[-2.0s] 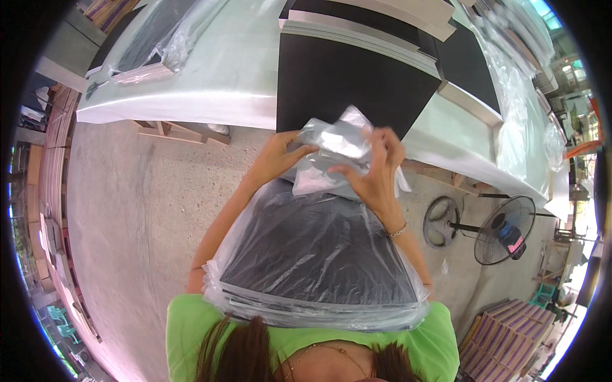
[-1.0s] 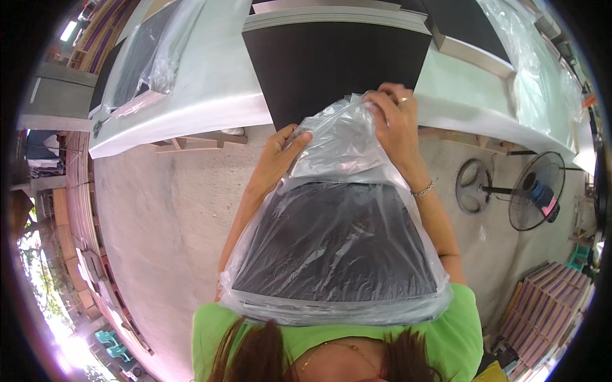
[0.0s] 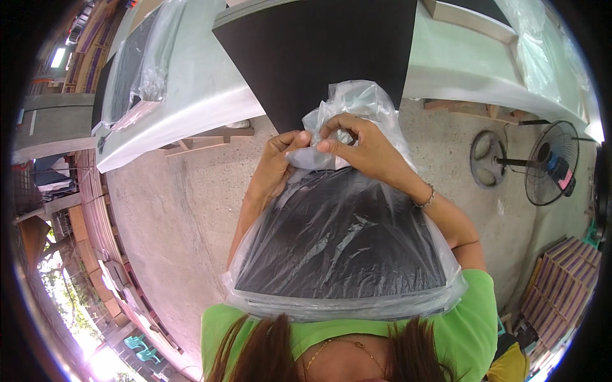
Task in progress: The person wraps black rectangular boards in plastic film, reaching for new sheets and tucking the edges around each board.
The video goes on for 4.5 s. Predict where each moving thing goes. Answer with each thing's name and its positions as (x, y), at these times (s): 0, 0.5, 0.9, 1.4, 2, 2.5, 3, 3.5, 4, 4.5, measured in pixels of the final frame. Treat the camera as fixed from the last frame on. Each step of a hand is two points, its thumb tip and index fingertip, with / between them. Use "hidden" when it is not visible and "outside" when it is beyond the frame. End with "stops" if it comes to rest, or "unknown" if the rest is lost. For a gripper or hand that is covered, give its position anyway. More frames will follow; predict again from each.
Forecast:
bunch of clear plastic bags: (356, 115) (352, 119) (356, 121) (355, 131) (364, 126) (490, 160) (435, 139) (409, 156) (410, 158) (443, 177)
clear plastic bag: hidden hidden hidden hidden (308, 147) (325, 120) (345, 114) (323, 148) (333, 130) (365, 175)
left hand: (308, 138)/(312, 141) (313, 144)/(313, 144) (315, 148)/(315, 150) (321, 149)/(327, 150) (272, 136)/(292, 134) (234, 137)/(245, 130) (316, 145)/(321, 141) (305, 146)/(308, 141) (330, 141)/(322, 125) (285, 155)/(308, 146)
right hand: (319, 150)/(328, 139) (335, 145)/(339, 139) (327, 156)/(333, 147) (348, 152)/(353, 143) (395, 139)/(397, 131) (549, 175)/(548, 168) (371, 165)/(383, 147) (355, 164)/(357, 150) (362, 131)/(370, 123) (498, 118)/(470, 123)

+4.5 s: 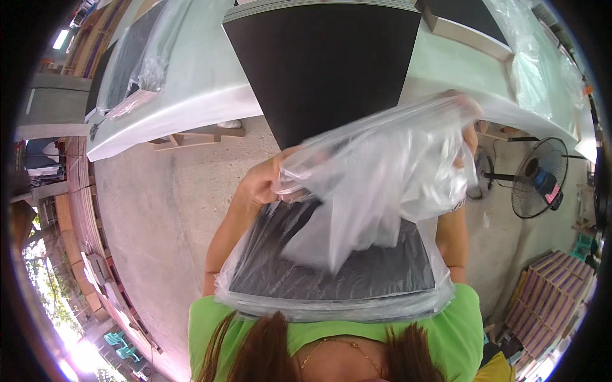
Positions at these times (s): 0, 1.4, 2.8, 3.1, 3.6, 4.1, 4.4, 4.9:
bunch of clear plastic bags: (435, 181) (414, 105) (415, 168) (404, 146) (366, 127) (360, 129) (370, 127) (373, 134)
clear plastic bag: (359, 177) (319, 33) (336, 213) (322, 234) stops
black and white rectangular board: (323, 69) (323, 69) (336, 218) (322, 231) stops
left hand: (281, 152)/(303, 146) (218, 61)/(224, 17) (267, 154)/(267, 154) (337, 135)/(338, 133) (341, 118)/(340, 125) (347, 117)/(348, 126) (346, 116)/(337, 125) (350, 125)/(344, 126)
right hand: (490, 130)/(464, 132) (445, 59)/(444, 21) (418, 131)/(411, 131) (482, 102)/(418, 48) (450, 114)/(389, 47) (386, 138)/(358, 70) (361, 127)/(346, 103) (391, 98)/(366, 86)

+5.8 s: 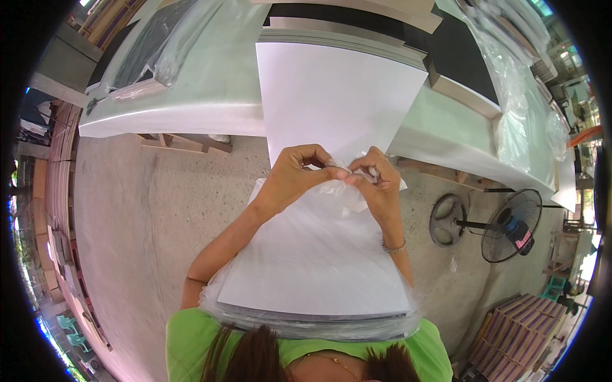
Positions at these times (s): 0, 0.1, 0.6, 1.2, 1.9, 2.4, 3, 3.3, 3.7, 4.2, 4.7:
bunch of clear plastic bags: (356, 186) (356, 184) (413, 172) (446, 234) (404, 189) (385, 231) (443, 206) (409, 233) (428, 218) (406, 199) (400, 165)
clear plastic bag: hidden (335, 184) (342, 161) (356, 161) (330, 184) (321, 171) (361, 195) (302, 170) (329, 201) (326, 131) (322, 84)
black and white rectangular board: (335, 107) (335, 107) (335, 107) (335, 107) (335, 107) (335, 107) (335, 107) (335, 107) (335, 107) (335, 107) (333, 122)
left hand: (341, 172)/(331, 173) (337, 171)/(330, 174) (279, 146)/(287, 151) (316, 163)/(314, 168) (335, 196)/(326, 189) (290, 136)/(281, 132) (317, 164)/(328, 171) (228, 124)/(247, 109) (245, 177)/(279, 163) (262, 122)/(261, 107) (239, 90)/(263, 45)
right hand: (349, 175)/(352, 168) (353, 167)/(358, 165) (426, 176)/(429, 165) (460, 199)/(459, 210) (342, 196)/(341, 182) (367, 178)/(369, 177) (440, 167)/(420, 154) (383, 217)/(372, 202) (411, 180)/(397, 160) (419, 148)/(423, 136) (441, 117)/(434, 77)

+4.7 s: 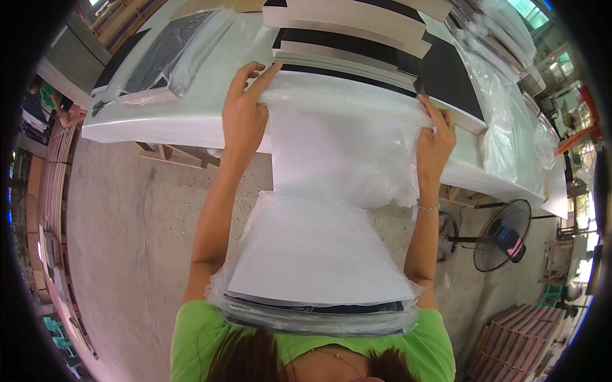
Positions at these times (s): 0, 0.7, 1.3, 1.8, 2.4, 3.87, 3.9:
bunch of clear plastic bags: (394, 177) (403, 224) (401, 209) (391, 186) (379, 187) (433, 198) (432, 195)
clear plastic bag: (342, 100) (321, 191) (320, 258) stops
black and white rectangular board: (339, 136) (321, 188) (319, 259) stops
left hand: (254, 105)/(279, 67) (248, 179)/(264, 167) (281, 161)/(283, 166) (362, 217)/(360, 207) (376, 178)/(366, 178) (359, 181)/(354, 180) (362, 183)/(356, 182)
right hand: (430, 133)/(423, 99) (397, 195)/(391, 184) (450, 160)/(409, 158) (458, 181)/(404, 134) (417, 191)/(386, 140) (387, 184)/(398, 175) (379, 186)/(388, 173)

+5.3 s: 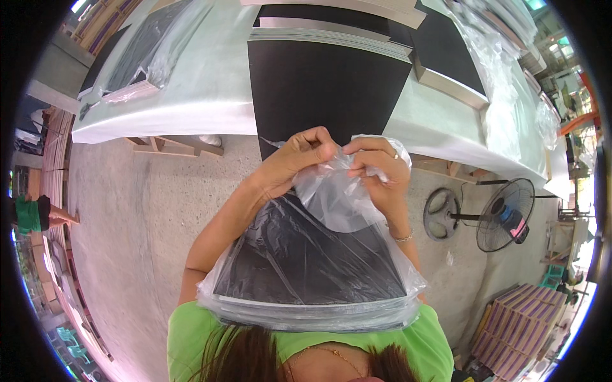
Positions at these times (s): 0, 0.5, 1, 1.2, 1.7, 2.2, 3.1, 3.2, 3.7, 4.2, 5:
bunch of clear plastic bags: (387, 158) (395, 179) (398, 211) (380, 185) (380, 222) (395, 180) (408, 188) (407, 195) (386, 208) (393, 174) (369, 171)
clear plastic bag: (335, 189) (355, 178) (330, 173) (317, 176) (322, 161) (338, 105) (323, 109) (322, 131) (311, 234) (316, 242) (316, 242)
black and white rectangular board: (325, 97) (325, 97) (325, 97) (325, 97) (325, 97) (325, 97) (319, 150) (320, 159) (311, 234) (316, 240) (316, 240)
left hand: (333, 145)/(327, 150) (351, 179)/(351, 160) (257, 135)/(297, 148) (233, 102)/(265, 87) (224, 151)/(261, 128) (260, 105)/(259, 78) (209, 110)/(227, 75) (209, 120)/(240, 96) (262, 175)/(266, 174) (366, 164)/(360, 137) (345, 128)/(351, 155)
right hand: (352, 168)/(354, 161) (368, 151)/(372, 147) (403, 170)/(371, 174) (391, 206)/(360, 206) (430, 177)/(397, 172) (420, 128)/(423, 123) (443, 129)/(437, 101) (438, 143)/(422, 113) (369, 195)/(367, 195) (475, 147)/(406, 94) (426, 153)/(392, 101)

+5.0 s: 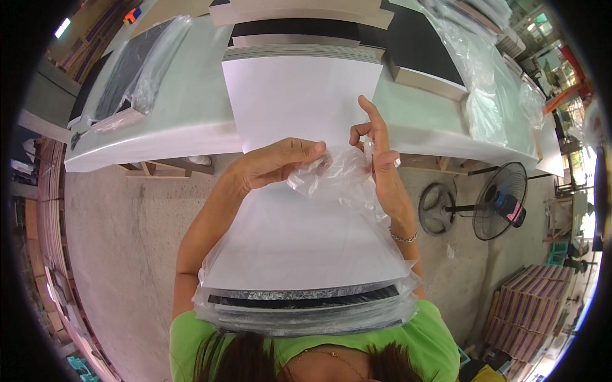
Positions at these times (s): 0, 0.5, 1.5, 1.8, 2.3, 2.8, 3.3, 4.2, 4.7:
bunch of clear plastic bags: (349, 177) (392, 187) (370, 164) (358, 170) (367, 162) (379, 208) (374, 208) (366, 215) (358, 207)
clear plastic bag: (320, 174) (329, 182) (326, 190) (324, 192) (320, 176) (326, 187) (279, 170) (290, 158) (265, 163)
left hand: (321, 138)/(331, 163) (308, 144)/(312, 157) (327, 165)/(320, 166) (326, 172)/(316, 169) (306, 136)/(304, 137) (279, 129)/(296, 143) (213, 123)/(245, 111) (216, 127)/(235, 110) (184, 130)/(200, 121)
right hand: (399, 152)/(364, 105) (417, 144)/(409, 133) (343, 176)/(346, 166) (333, 168)/(335, 157) (352, 148)/(352, 148) (387, 163)/(373, 165) (389, 180)/(350, 184) (384, 170)/(356, 174) (366, 211)/(350, 189)

